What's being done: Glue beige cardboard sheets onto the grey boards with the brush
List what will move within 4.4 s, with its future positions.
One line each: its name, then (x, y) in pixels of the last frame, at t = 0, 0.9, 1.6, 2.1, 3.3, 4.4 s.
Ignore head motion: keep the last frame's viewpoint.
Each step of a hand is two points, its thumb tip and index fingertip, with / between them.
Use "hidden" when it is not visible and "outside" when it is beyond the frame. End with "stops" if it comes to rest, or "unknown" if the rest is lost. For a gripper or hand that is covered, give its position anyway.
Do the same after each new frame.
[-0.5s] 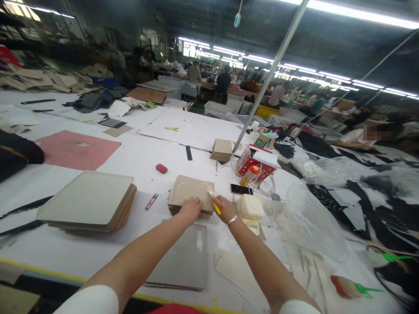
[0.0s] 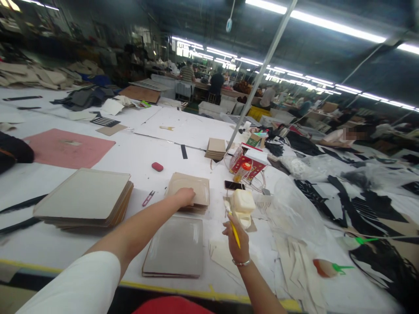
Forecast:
yellow glue brush: (234, 229) (215, 236) (206, 247) (203, 243) (201, 241) (202, 240)
beige cardboard sheet: (189, 188) (182, 221) (177, 240) stops
left hand: (192, 204)/(191, 199) (172, 234)/(170, 225) (152, 244)/(148, 255) (152, 241)/(147, 252) (155, 243)/(148, 252) (155, 243)/(147, 245)
right hand: (229, 226)/(228, 216) (206, 233)/(211, 231) (201, 244)/(202, 245) (200, 241)/(200, 241) (202, 247)/(200, 240) (203, 244)/(202, 238)

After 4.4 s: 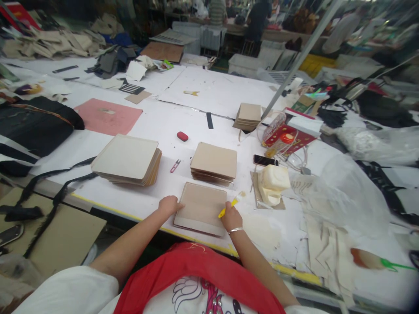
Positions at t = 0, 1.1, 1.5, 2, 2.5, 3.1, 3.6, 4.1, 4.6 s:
yellow glue brush: (227, 209) (238, 222) (226, 224) (278, 229) (288, 204) (299, 208) (212, 155) (234, 168) (260, 183)
grey board: (126, 156) (122, 157) (128, 175) (199, 209) (203, 209) stops
left hand: (184, 205)/(177, 206) (135, 182)/(132, 170) (145, 191)/(150, 185) (201, 236)/(210, 223) (200, 229)/(205, 214) (221, 196)/(225, 183) (223, 186)/(226, 175) (222, 183)/(227, 174) (222, 171)/(224, 171)
right hand: (228, 213)/(227, 208) (237, 227)/(236, 217) (225, 226)/(223, 217) (278, 225)/(273, 220) (286, 205)/(289, 202) (293, 201)/(290, 201) (210, 151)/(208, 154) unknown

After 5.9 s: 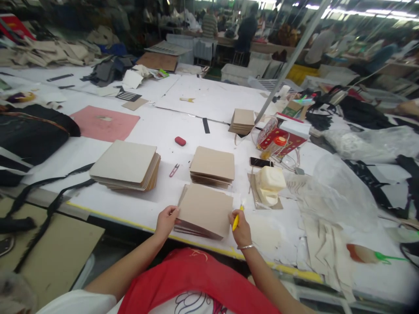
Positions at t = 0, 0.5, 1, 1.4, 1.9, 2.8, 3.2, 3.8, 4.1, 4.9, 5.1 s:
yellow glue brush: (237, 218) (228, 213) (227, 211) (227, 211) (227, 210) (225, 210) (243, 208) (225, 214) (205, 195) (266, 217) (261, 238)
left hand: (179, 208)/(179, 210) (178, 209)/(177, 214) (179, 209)/(177, 214) (181, 209)/(178, 214) (180, 209)/(178, 213) (180, 209)/(177, 214) (154, 194)/(147, 188) (136, 189)/(133, 179) (185, 220)/(188, 213) (191, 222)/(192, 217) (199, 223)/(198, 217)
right hand: (230, 215)/(232, 214) (224, 210)/(225, 210) (224, 210)/(225, 209) (225, 210)/(226, 209) (225, 211)/(225, 208) (226, 214)/(225, 209) (236, 209)/(240, 207) (218, 213)/(220, 211) (203, 191)/(200, 194) (262, 214)/(259, 212) (257, 234)/(256, 228)

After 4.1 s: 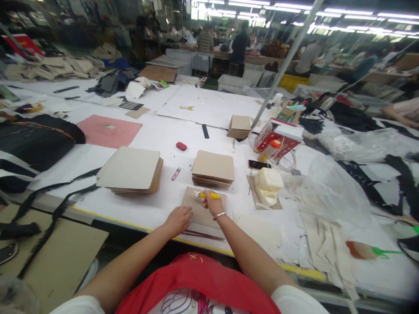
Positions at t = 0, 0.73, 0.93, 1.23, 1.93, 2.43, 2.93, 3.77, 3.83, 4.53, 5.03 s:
yellow glue brush: (207, 195) (266, 215) (262, 236) (247, 235) (253, 232) (248, 221) (232, 199) (226, 197) (226, 197) (222, 202) (254, 225)
thin whitish strip: hidden (253, 230) (253, 230) (257, 233) (248, 226) (244, 216) (214, 190) (209, 185) (209, 186) (210, 184) (213, 187)
left hand: (188, 220)/(191, 213) (194, 222)/(195, 217) (202, 223)/(201, 218) (214, 231)/(214, 226) (236, 226)/(238, 220) (236, 216)/(232, 220) (200, 192)/(195, 197) (191, 190)/(189, 194) (191, 190)/(189, 194) (197, 199)/(200, 196) (177, 196)/(176, 192)
right hand: (206, 191)/(203, 194) (262, 212)/(259, 211) (258, 232)/(257, 227) (246, 239)/(242, 233) (249, 229)/(247, 226) (241, 221)/(242, 214) (228, 200)/(229, 196) (222, 196)/(224, 194) (222, 196)/(224, 193) (223, 202)/(220, 199) (253, 224)/(250, 221)

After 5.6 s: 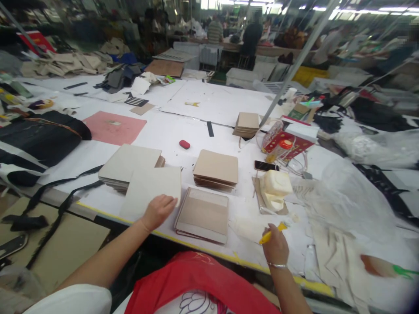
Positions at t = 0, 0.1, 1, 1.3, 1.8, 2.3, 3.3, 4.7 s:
yellow glue brush: (274, 232) (269, 231) (240, 199) (199, 204) (206, 193) (239, 217) (249, 190) (233, 216)
grey board: (153, 192) (179, 202) (202, 234) stops
beige cardboard sheet: (217, 167) (217, 167) (217, 167) (217, 167) (217, 167) (217, 167) (217, 164) (204, 212)
left hand: (172, 206)/(178, 201) (196, 224)/(202, 220) (216, 243)/(219, 224) (207, 235)/(212, 227) (205, 234)/(212, 227) (205, 238)/(212, 230) (218, 177)/(220, 173) (182, 215)/(178, 222)
right hand: (267, 230)/(269, 225) (265, 227)/(268, 223) (237, 195)/(233, 194) (195, 204)/(193, 206) (203, 191)/(201, 193) (236, 213)/(233, 216) (244, 189)/(243, 185) (228, 214)/(229, 213)

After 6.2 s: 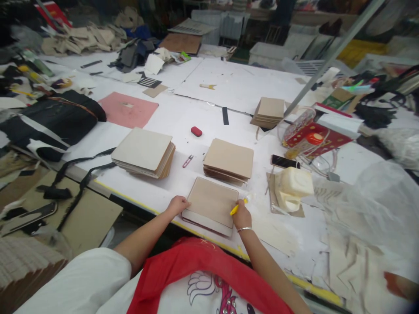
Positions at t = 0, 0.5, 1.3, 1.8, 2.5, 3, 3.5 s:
yellow glue brush: (238, 207) (236, 195) (280, 230) (284, 228) (243, 221) (243, 201) (237, 195)
thin whitish strip: hidden hidden (272, 237) (269, 234) (223, 207) (218, 192) (216, 187)
left hand: (190, 203)/(186, 207) (196, 208)/(203, 205) (196, 210)/(204, 207) (200, 210)/(207, 204) (218, 198)/(217, 195) (203, 188)/(202, 188) (201, 183)/(198, 186)
right hand: (235, 207)/(237, 205) (232, 191)/(230, 187) (275, 226)/(276, 222) (283, 228)/(281, 222) (232, 225)/(237, 217) (237, 200)/(240, 196) (232, 194)/(236, 191)

